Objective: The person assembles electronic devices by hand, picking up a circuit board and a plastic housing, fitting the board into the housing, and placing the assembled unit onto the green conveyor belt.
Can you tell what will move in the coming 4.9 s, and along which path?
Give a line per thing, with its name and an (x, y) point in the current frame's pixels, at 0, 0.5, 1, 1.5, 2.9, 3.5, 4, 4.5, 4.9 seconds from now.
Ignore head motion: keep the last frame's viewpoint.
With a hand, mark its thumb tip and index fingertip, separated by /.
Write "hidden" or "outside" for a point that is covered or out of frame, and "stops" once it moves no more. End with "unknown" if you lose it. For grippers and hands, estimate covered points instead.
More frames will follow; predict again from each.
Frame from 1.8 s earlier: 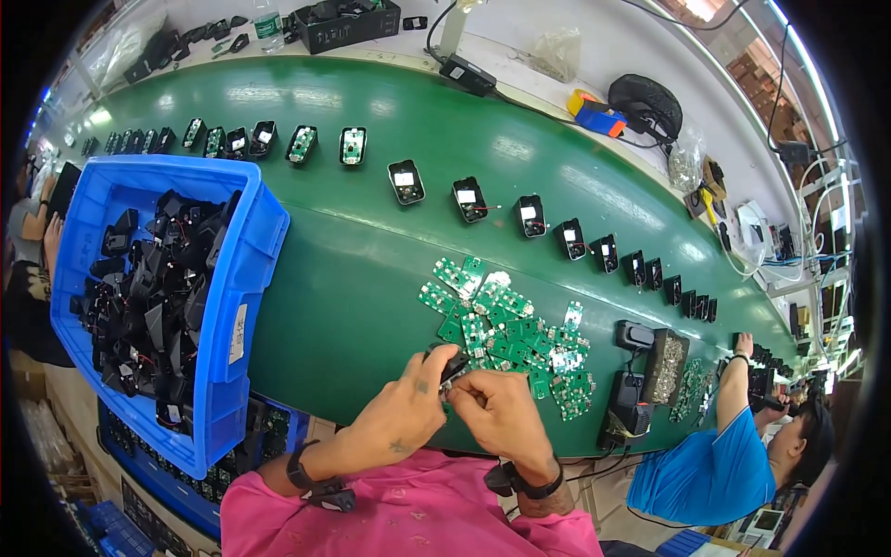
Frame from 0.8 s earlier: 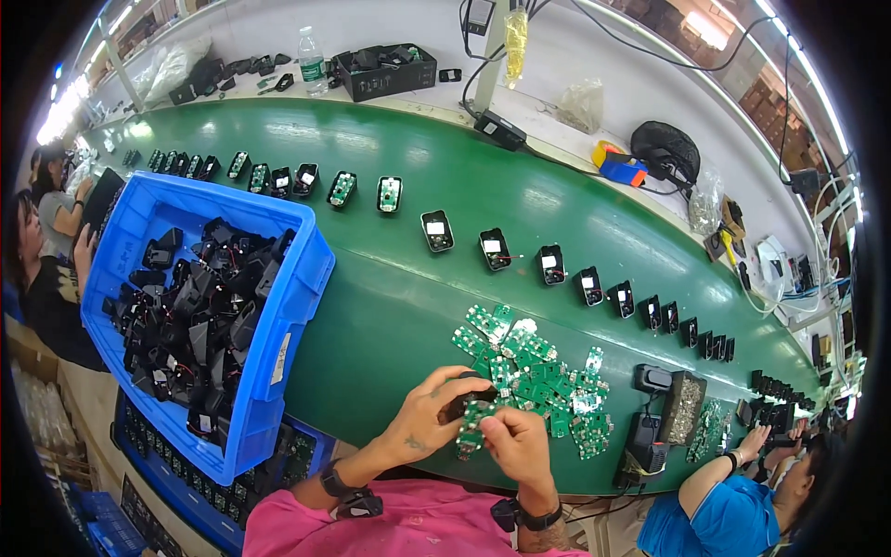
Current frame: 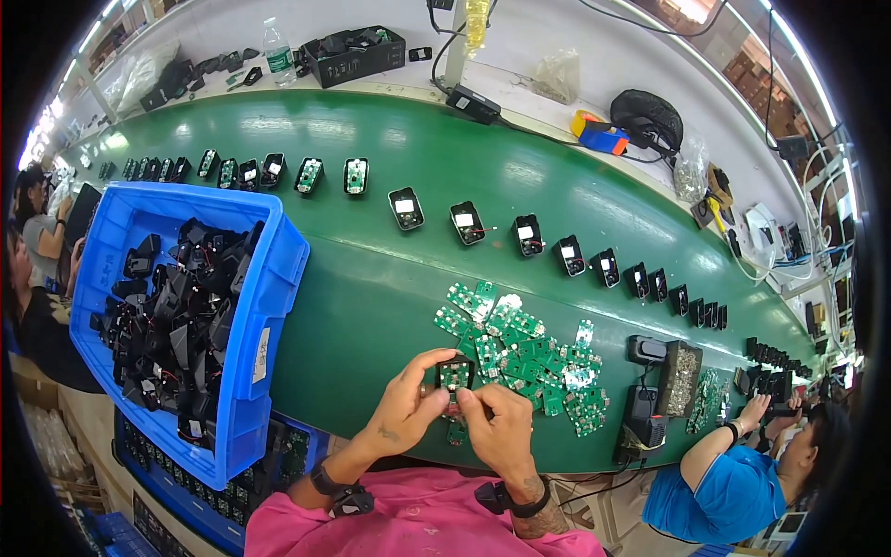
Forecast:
black plastic housing: (454, 379) (454, 386) (451, 374) (441, 358) (389, 195) (382, 193) stops
green circuit board: (454, 379) (451, 387) (450, 371) (438, 351) (389, 194) (382, 192) stops
black plastic housing: (405, 209) (405, 209) (405, 209) (405, 209) (311, 356) (355, 377) (378, 389) (403, 389) (434, 402)
left hand: (439, 393)/(446, 353) (440, 390)/(457, 354) (438, 376)/(452, 351) (429, 357)/(453, 352) (366, 370)/(373, 337) (391, 398)/(413, 397) (424, 409)/(436, 393) (425, 412)/(446, 384) (451, 443)/(431, 377)
right hand: (464, 393)/(472, 406) (460, 389)/(472, 344) (457, 377)/(464, 343) (454, 381)/(459, 337) (410, 224)/(409, 180) (454, 417)/(456, 397) (452, 412)/(458, 378) (438, 419)/(452, 385) (457, 405)/(457, 393)

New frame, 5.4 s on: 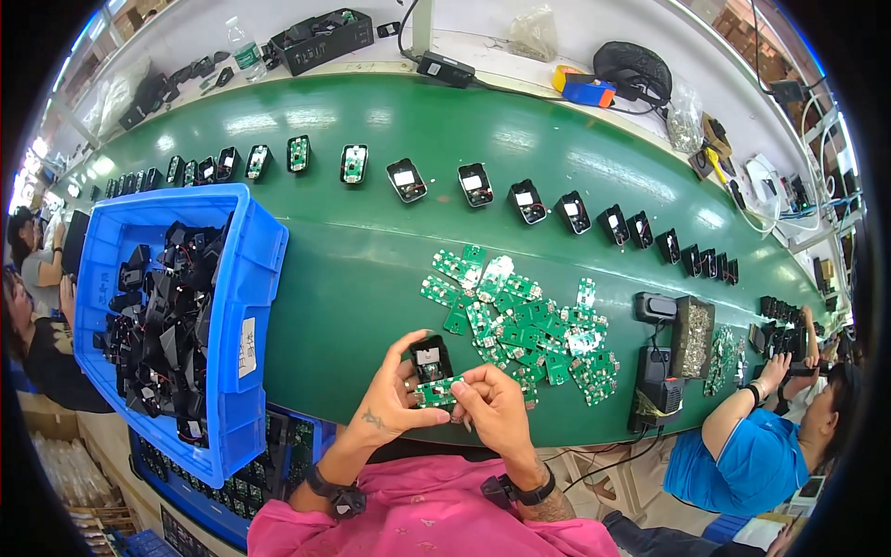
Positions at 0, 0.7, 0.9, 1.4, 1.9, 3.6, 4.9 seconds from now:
black plastic housing: (432, 363) (438, 365) (443, 363) (432, 361) (441, 362) (452, 379) (445, 378)
left hand: (451, 416)/(429, 338) (429, 391)/(435, 344) (434, 395)/(437, 347) (429, 397)/(432, 350) (438, 392)/(438, 344) (437, 416)/(455, 363) (433, 413)/(447, 355)
right hand: (456, 386)/(457, 385) outside outside (455, 402)/(455, 398) (444, 391)/(447, 385) (464, 412)/(468, 412) (460, 407)/(460, 402)

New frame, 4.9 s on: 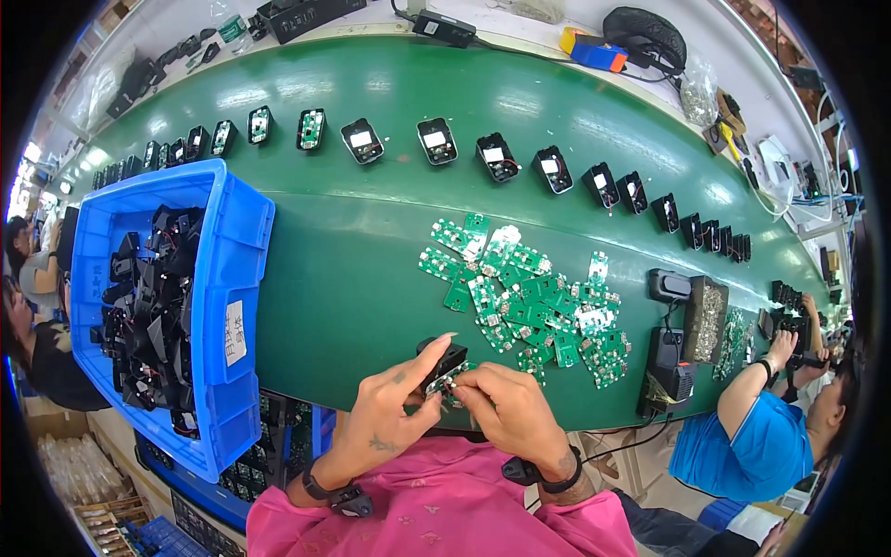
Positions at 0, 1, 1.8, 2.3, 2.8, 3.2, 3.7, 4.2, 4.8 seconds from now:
black plastic housing: (441, 363) (442, 365) (432, 333) (442, 347) (446, 333) (460, 341) (450, 342) (441, 346) (442, 346)
green circuit board: (445, 380) (449, 381) (431, 354) (440, 374) (441, 359) (453, 369) (449, 361) (441, 347) (440, 343)
left hand: (430, 398)/(444, 336) (428, 401)/(457, 350) (436, 380)/(429, 314) (440, 373)/(445, 326) (435, 357)/(441, 317) (433, 358)/(448, 322) (422, 359)/(441, 321) (430, 350)/(435, 319) (430, 352)/(435, 318)
right hand: (459, 392)/(459, 387) (459, 396)/(458, 392) (453, 365)/(455, 360) (449, 371)/(454, 375) (450, 363)/(447, 382) (459, 368)/(465, 380) (459, 349)/(462, 361) (453, 345)/(461, 331) (450, 348)/(449, 310)

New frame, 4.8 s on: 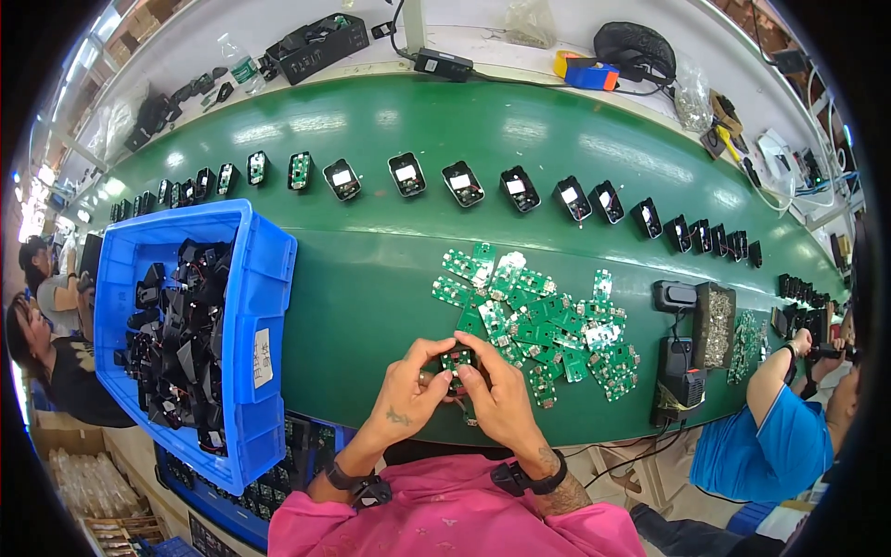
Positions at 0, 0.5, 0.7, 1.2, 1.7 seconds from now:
black plastic housing: (457, 369) (463, 363) (467, 377) (451, 357) (481, 338)
green circuit board: (455, 366) (460, 363) (457, 359) (450, 351) (480, 334)
left hand: (445, 375)/(450, 343) (447, 373)/(452, 341) (453, 392)/(460, 367) (434, 350)/(450, 356) (433, 292)/(416, 256)
right hand: (464, 370)/(462, 334) (465, 365)/(462, 331) (466, 386)/(462, 355) (469, 369)/(465, 337) (473, 366)/(483, 303)

